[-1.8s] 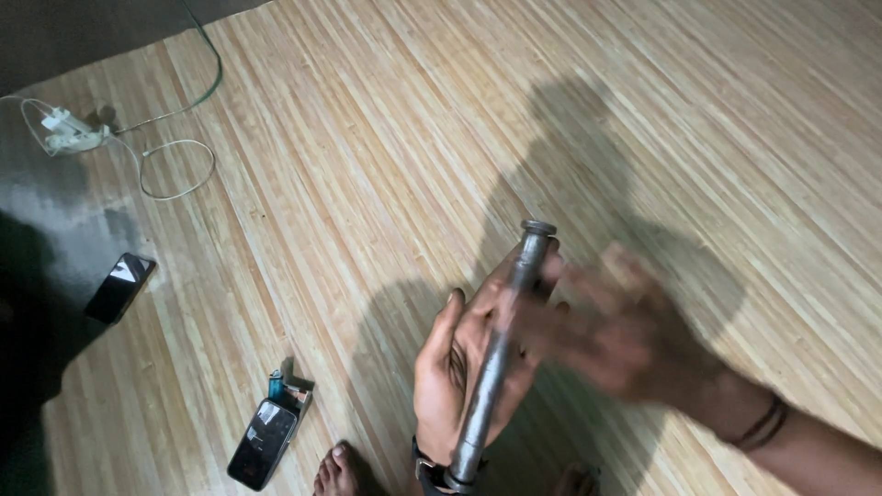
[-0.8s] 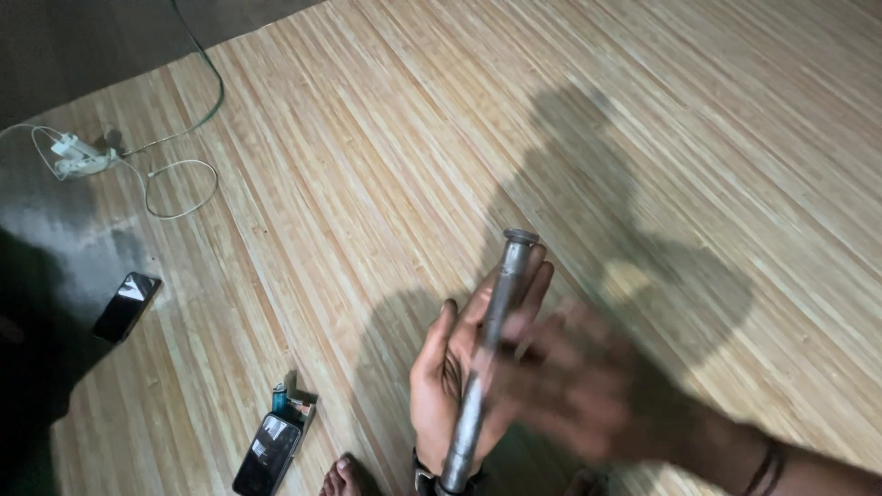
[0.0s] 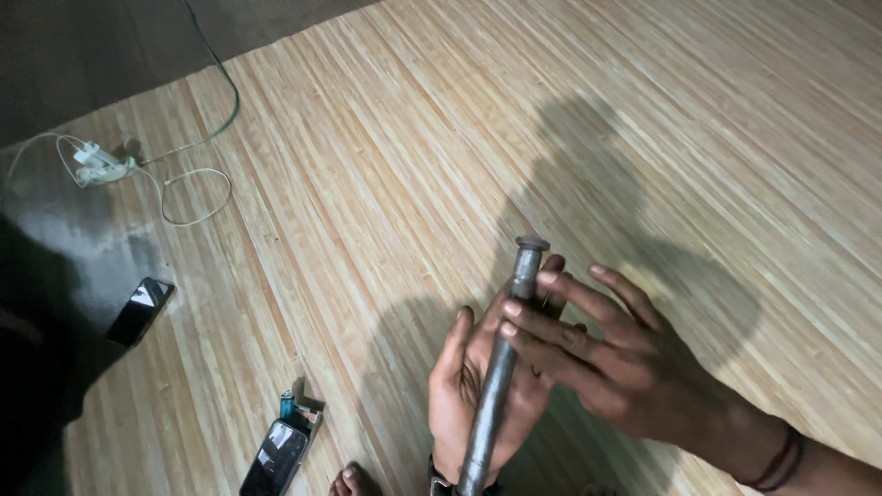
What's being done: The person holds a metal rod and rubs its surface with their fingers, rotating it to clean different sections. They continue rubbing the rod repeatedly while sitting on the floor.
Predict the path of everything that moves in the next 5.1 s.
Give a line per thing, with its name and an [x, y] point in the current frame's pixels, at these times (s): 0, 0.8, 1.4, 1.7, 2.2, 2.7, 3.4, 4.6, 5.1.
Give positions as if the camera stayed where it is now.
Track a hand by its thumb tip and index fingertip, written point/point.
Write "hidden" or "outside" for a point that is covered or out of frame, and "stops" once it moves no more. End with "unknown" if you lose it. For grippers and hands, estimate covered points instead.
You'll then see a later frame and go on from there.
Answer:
metal rod with flanged end: [499, 375] [488, 362] [481, 359] [482, 360] [480, 358] [487, 366] [490, 369] [491, 372] [480, 368]
left hand: [465, 308]/[547, 264] [450, 300]/[523, 258] [443, 292]/[522, 253] [443, 295]/[521, 257] [439, 296]/[498, 252] [442, 306]/[501, 259] [463, 311]/[503, 269] [482, 327]/[500, 299] [472, 319]/[509, 271]
right hand: [566, 344]/[508, 331] [532, 412]/[487, 383] [515, 430]/[481, 409] [519, 404]/[478, 373] [514, 441]/[462, 412] [561, 325]/[500, 322] [537, 415]/[495, 388] [564, 328]/[517, 320] [518, 463]/[471, 433]

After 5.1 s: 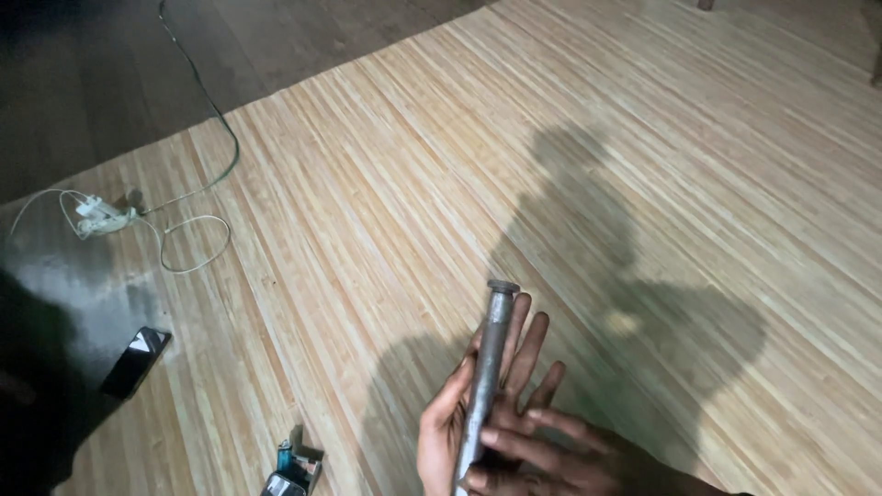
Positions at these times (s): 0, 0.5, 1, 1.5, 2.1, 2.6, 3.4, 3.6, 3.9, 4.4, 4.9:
metal rod with flanged end: [478, 411] [487, 412] [504, 412] [495, 420] [498, 413] [511, 421] [525, 421] [516, 423] [511, 421] [517, 425] [518, 427]
left hand: [468, 360]/[502, 311] [479, 360]/[533, 307] [501, 353]/[542, 310] [462, 358]/[542, 314] [468, 359]/[529, 309] [481, 359]/[540, 310] [485, 368]/[532, 318] [478, 372]/[534, 317] [480, 369]/[537, 317] [486, 376]/[520, 353] [483, 370]/[539, 324]
right hand: outside/[472, 480] [560, 438]/[508, 411] [530, 441]/[515, 403] [558, 413]/[510, 392] [556, 466]/[514, 428] [555, 465]/[520, 423] [583, 357]/[531, 356] [558, 471]/[515, 449] [556, 462]/[514, 437] [574, 413]/[526, 396] [579, 360]/[533, 353]

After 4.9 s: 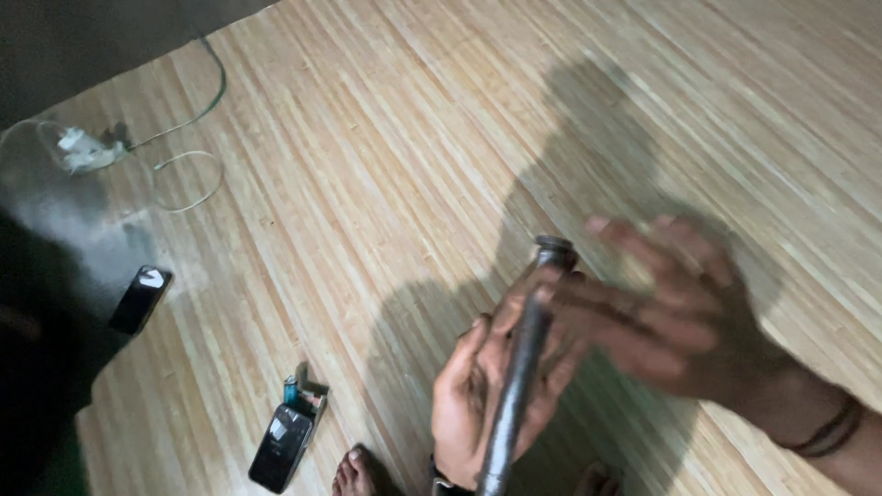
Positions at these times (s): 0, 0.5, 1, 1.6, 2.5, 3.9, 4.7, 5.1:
metal rod with flanged end: [520, 376] [507, 375] [509, 376] [508, 371] [505, 366] [503, 367] [548, 320] [557, 326]
small brown sandpaper piece: hidden hidden hidden hidden hidden hidden [639, 135] outside
left hand: [484, 317]/[547, 269] [471, 307]/[542, 260] [473, 306]/[542, 258] [469, 303]/[541, 251] [464, 300]/[555, 250] [475, 296]/[557, 257] [529, 230]/[585, 275] [575, 212]/[594, 282]
right hand: [590, 309]/[540, 301] [535, 432]/[493, 406] [585, 315]/[531, 303] [581, 310]/[526, 300] [566, 360]/[525, 333] [578, 355]/[523, 342] [708, 198]/[642, 148] [581, 110]/[574, 11]

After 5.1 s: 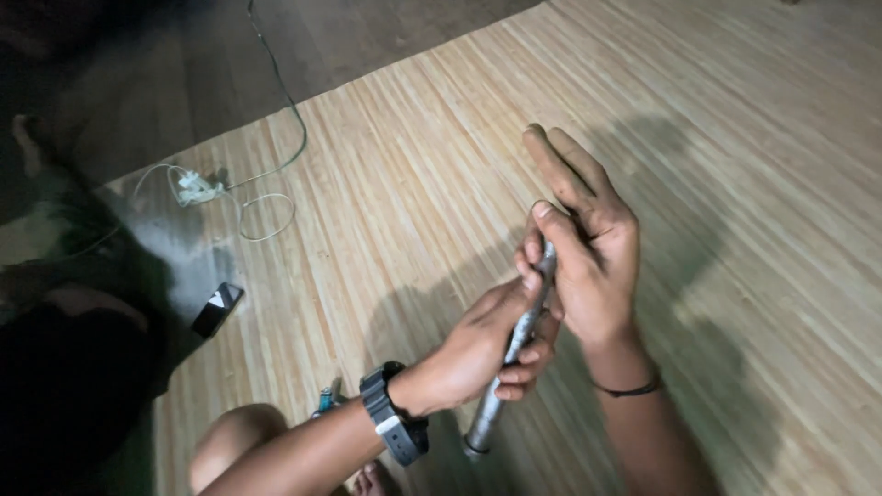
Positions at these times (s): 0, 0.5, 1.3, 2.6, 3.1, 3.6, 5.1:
metal rod with flanged end: [518, 344] [511, 311] [473, 323] [449, 315] [459, 328] [454, 321] [458, 338]
small brown sandpaper piece: [535, 132] [530, 202] [524, 282] [453, 322] [476, 285] [479, 268] [497, 282]
left hand: [537, 267]/[554, 318] [503, 312]/[484, 358] [462, 334]/[474, 371] [437, 327]/[448, 366] [448, 337]/[458, 378] [445, 332]/[451, 374] [451, 345]/[463, 383]
right hand: [534, 202]/[532, 143] [718, 226]/[681, 177] [538, 282]/[535, 306] [455, 321]/[479, 350] [484, 287]/[473, 310] [489, 270]/[497, 311] [507, 283]/[509, 329]

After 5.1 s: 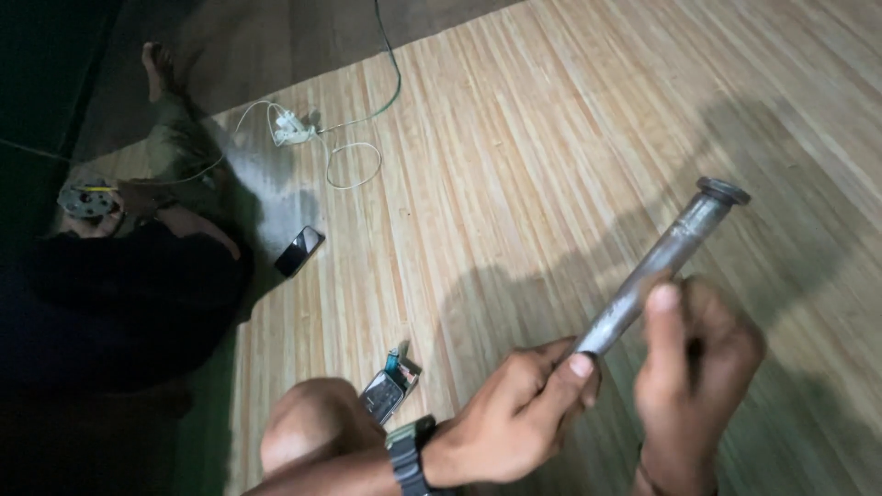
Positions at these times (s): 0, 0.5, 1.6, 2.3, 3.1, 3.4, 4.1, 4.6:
metal rod with flanged end: [593, 347] [540, 361] [533, 334] [560, 313] [577, 312] [571, 310] [526, 347] [533, 340]
small brown sandpaper piece: [653, 285] [555, 334] [572, 290] [569, 300] [585, 302] [580, 298] [540, 326] [539, 330]
left hand: [586, 356]/[588, 402] [536, 378]/[540, 424] [523, 344]/[519, 376] [387, 257]/[385, 245] [322, 276]/[291, 258] [348, 271]/[334, 254] [516, 358]/[514, 387] [527, 353]/[520, 384]
right hand: [673, 290]/[657, 347] [568, 337]/[555, 360] [573, 294]/[594, 339] [577, 298]/[551, 328] [592, 297]/[561, 318] [587, 293]/[557, 314] [544, 327]/[531, 341] [539, 333]/[536, 357]

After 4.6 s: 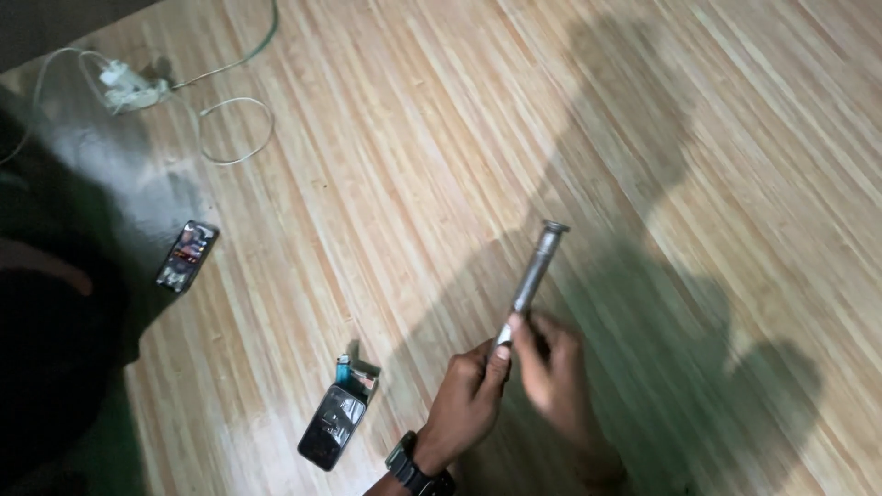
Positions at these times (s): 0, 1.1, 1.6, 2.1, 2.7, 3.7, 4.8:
metal rod with flanged end: [510, 328] [510, 324] [554, 363] outside outside [606, 474] [602, 473]
small brown sandpaper piece: [515, 316] [519, 304] [573, 319] outside outside hidden hidden
left hand: [506, 347]/[502, 381] [508, 348]/[510, 373] [549, 397]/[559, 418] outside outside [617, 488]/outside [613, 486]/outside
right hand: [517, 320]/[516, 347] [521, 309]/[525, 340] [582, 325]/[590, 361] outside outside [627, 480]/outside [636, 479]/outside

